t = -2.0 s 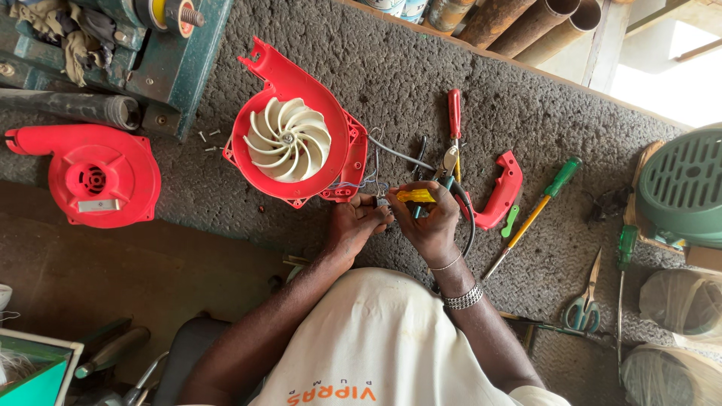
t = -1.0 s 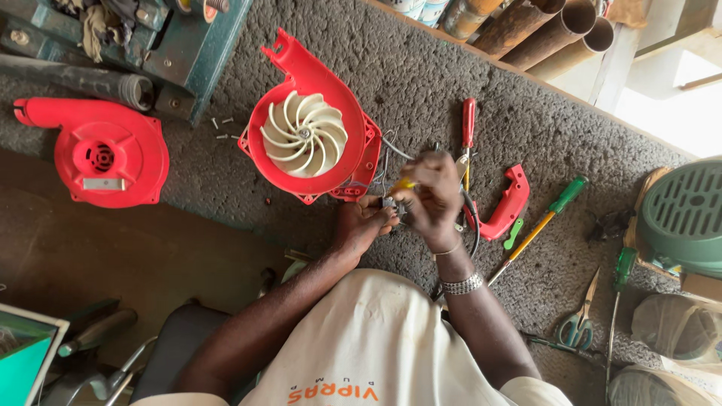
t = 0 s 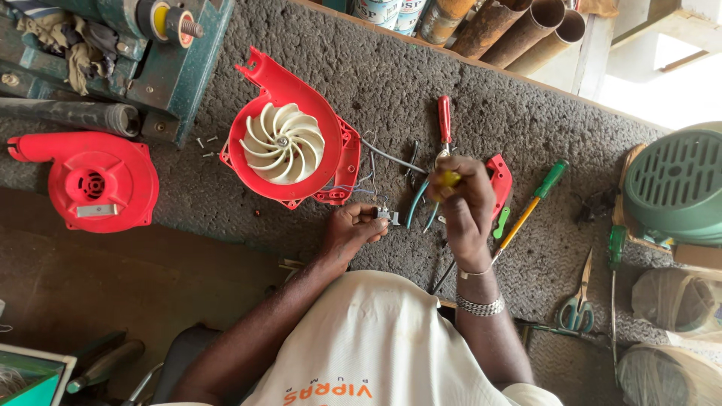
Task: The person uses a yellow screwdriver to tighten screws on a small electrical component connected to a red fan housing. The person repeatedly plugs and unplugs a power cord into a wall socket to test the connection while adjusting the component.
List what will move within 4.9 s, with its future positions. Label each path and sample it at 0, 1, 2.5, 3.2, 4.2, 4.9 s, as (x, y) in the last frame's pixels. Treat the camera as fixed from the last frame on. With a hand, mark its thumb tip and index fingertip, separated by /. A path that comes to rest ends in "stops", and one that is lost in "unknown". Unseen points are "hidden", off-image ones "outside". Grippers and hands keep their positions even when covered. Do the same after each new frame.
small yellow screwdriver: (447, 179) (413, 181) (526, 182) (520, 166) (521, 195) (521, 195)
small electrical switch: (386, 214) hidden (382, 174) stops
dark grey power cord: (397, 160) (397, 160) (397, 160) (397, 160) (430, 167) (452, 157)
teal-handled pliers: (429, 187) (429, 187) (429, 187) (429, 187) (429, 187) (431, 170)
left hand: (384, 221)/(383, 213) (383, 235)/(381, 223) (376, 225)/(374, 233) (354, 191)/(352, 190) (302, 217)/(293, 219) (298, 226)/(291, 223)
right hand: (442, 187)/(437, 169) (400, 187)/(402, 176) (525, 181)/(526, 171) (522, 175)/(523, 157) (441, 199)/(452, 203) (517, 170)/(525, 174)

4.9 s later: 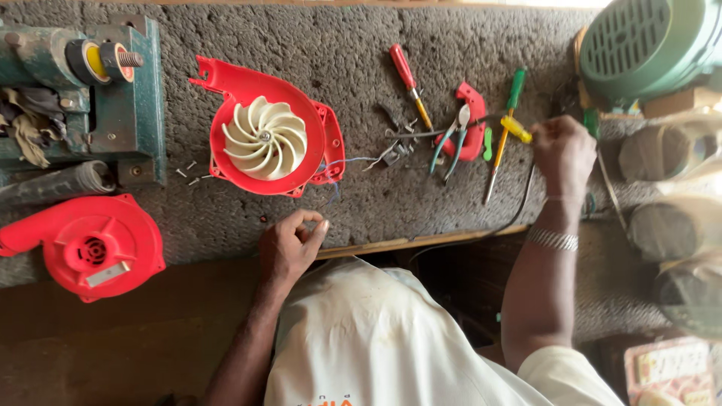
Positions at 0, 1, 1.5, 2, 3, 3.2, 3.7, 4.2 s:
dark grey power cord: (479, 121) (475, 152) (458, 149) (459, 161) (452, 177) (456, 188) (441, 194) (441, 192)
teal-handled pliers: (455, 138) (473, 201) stops
red fan housing with white impeller: (265, 136) (265, 136) (283, 170) (286, 159) (295, 141) stops
left hand: (328, 224)/(319, 222) (432, 176)/(417, 148) (425, 160)/(423, 152) (449, 171)/(423, 163) (438, 175)/(436, 170) (432, 171)/(433, 164) (420, 165)/(424, 166) (415, 162)/(416, 175)
right hand: (539, 120)/(547, 123) (445, 165)/(445, 154) (445, 163)/(446, 154) (439, 171)/(447, 164) (448, 162)/(446, 170) (448, 165)/(440, 159) (436, 163)/(435, 169) (443, 166)/(437, 158)

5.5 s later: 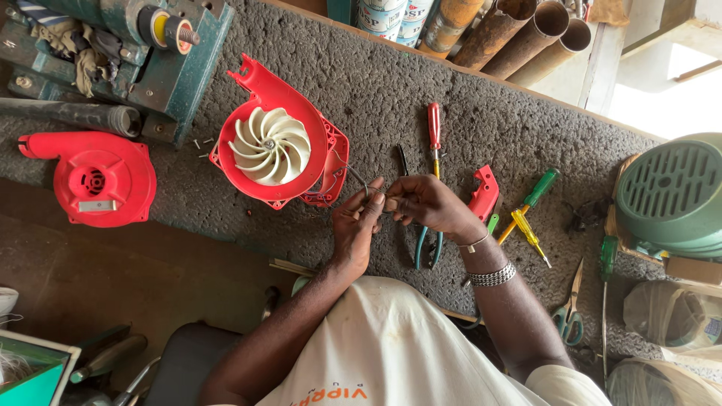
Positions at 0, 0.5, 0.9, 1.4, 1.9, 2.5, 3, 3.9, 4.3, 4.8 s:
dark grey power cord: (386, 205) (404, 214) (388, 205) (403, 219) (403, 220) (403, 222) (400, 223) (396, 221) (397, 221) (467, 234)
left hand: (379, 199)/(384, 200) (381, 200)/(380, 190) (388, 195)/(384, 195) (389, 194)/(390, 184) (391, 194)/(389, 183) (390, 195)/(388, 187) (389, 197)/(386, 190) (386, 197)/(386, 190) (382, 198)/(383, 186) (369, 192)/(370, 175)
right hand: (392, 202)/(389, 202) (411, 181)/(409, 179) (383, 188)/(401, 191) (399, 187)/(396, 182) (399, 184)/(396, 180) (399, 182)/(403, 180) (396, 185)/(401, 184) (390, 186)/(395, 188) (398, 201)/(395, 188) (385, 211)/(386, 204)

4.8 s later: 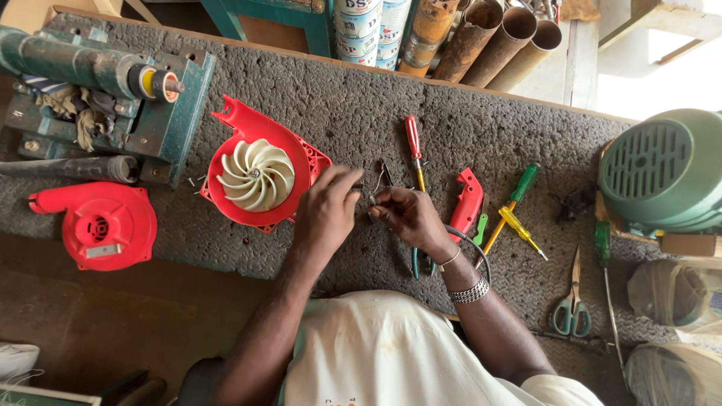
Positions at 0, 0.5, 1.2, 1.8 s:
dark grey power cord: (453, 231) (463, 230) (476, 229) (479, 247)
left hand: (357, 194)/(357, 177) (345, 175)/(344, 160) (412, 274)/(421, 255) (424, 286)/(441, 275)
right hand: (373, 212)/(374, 204) (443, 170)/(448, 167) (500, 166)/(509, 164) (417, 307)/(447, 300)

